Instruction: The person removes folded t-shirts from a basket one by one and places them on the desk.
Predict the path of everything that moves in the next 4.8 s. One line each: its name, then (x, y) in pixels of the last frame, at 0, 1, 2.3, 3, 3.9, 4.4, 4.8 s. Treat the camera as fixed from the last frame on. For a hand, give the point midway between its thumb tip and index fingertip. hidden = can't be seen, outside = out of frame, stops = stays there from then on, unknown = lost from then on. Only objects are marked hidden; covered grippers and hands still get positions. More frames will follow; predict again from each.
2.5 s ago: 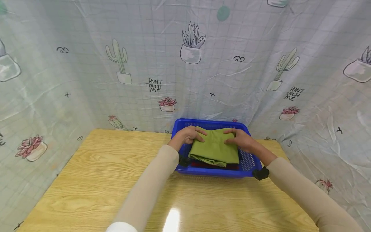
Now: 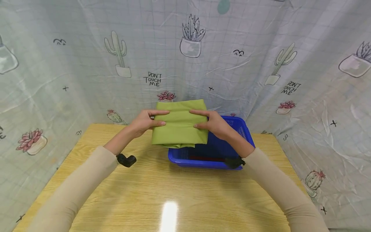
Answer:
green folded t-shirt: (180, 124) (154, 131) (120, 137) (122, 140) stops
left hand: (166, 118) (139, 126) (106, 127) (111, 133) (113, 134) (117, 125) (125, 117)
right hand: (191, 119) (163, 124) (131, 129) (134, 135) (138, 136) (132, 125) (143, 116)

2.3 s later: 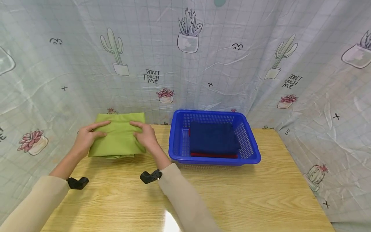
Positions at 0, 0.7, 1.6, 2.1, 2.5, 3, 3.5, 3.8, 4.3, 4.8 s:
left hand: (106, 126) (111, 132) (113, 133) (117, 124) (124, 115) (152, 114) (178, 115) (187, 114) (194, 114) (198, 112)
right hand: (130, 128) (134, 134) (138, 134) (132, 123) (142, 114) (178, 109) (208, 111) (217, 112) (223, 117) (227, 122)

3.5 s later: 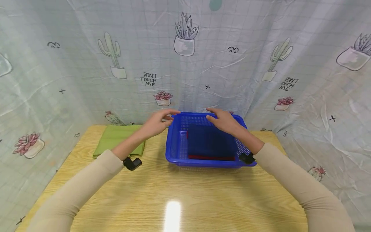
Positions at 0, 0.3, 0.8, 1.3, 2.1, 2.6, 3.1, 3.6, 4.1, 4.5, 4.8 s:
navy blue folded t-shirt: (212, 141) (212, 141) (212, 141) (212, 141) (211, 141) (211, 141) (212, 141) (211, 138) (209, 127) stops
left hand: (175, 117) (184, 116) (191, 116) (195, 114) (194, 129) (197, 132) (200, 132) (199, 131) (194, 122) (192, 123) (191, 125)
right hand: (205, 113) (214, 114) (220, 119) (224, 124) (221, 132) (218, 132) (221, 131) (215, 132) (218, 124) stops

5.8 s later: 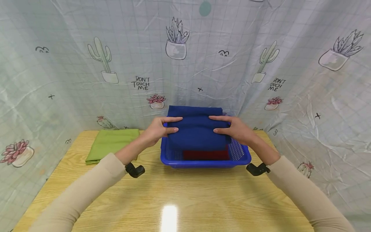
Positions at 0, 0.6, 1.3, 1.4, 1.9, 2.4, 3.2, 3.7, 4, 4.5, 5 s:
navy blue folded t-shirt: (197, 129) (179, 132) (158, 137) (155, 137) (142, 139) (127, 144) (98, 153) (89, 165) (89, 172) (91, 183) (88, 181)
left hand: (179, 124) (160, 128) (138, 133) (135, 133) (121, 135) (105, 137) (79, 144) (73, 157) (74, 165) (73, 180) (71, 178)
right hand: (210, 124) (192, 127) (174, 131) (170, 131) (157, 133) (141, 136) (110, 144) (102, 159) (103, 165) (108, 175) (104, 176)

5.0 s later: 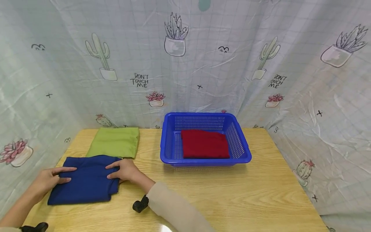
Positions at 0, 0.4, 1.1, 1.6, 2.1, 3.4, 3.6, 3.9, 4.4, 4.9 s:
left hand: (71, 176) (73, 175) (76, 164) (102, 154) (129, 143) (186, 115) (188, 110) (190, 107) (187, 120) (188, 135)
right hand: (104, 174) (103, 174) (114, 163) (132, 148) (166, 135) (213, 112) (213, 110) (213, 110) (217, 129) (216, 141)

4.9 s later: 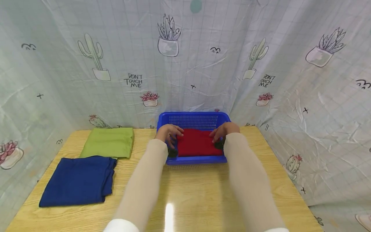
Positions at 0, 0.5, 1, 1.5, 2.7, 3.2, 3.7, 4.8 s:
red folded t-shirt: (198, 142) (197, 141) (194, 140) (195, 139) (199, 126) (199, 123) (198, 123) (191, 125)
left hand: (182, 134) (185, 136) (181, 135) (185, 136) (187, 125) (186, 123) (184, 123) (174, 125)
right hand: (210, 139) (206, 136) (203, 137) (203, 136) (209, 122) (209, 119) (209, 119) (205, 123)

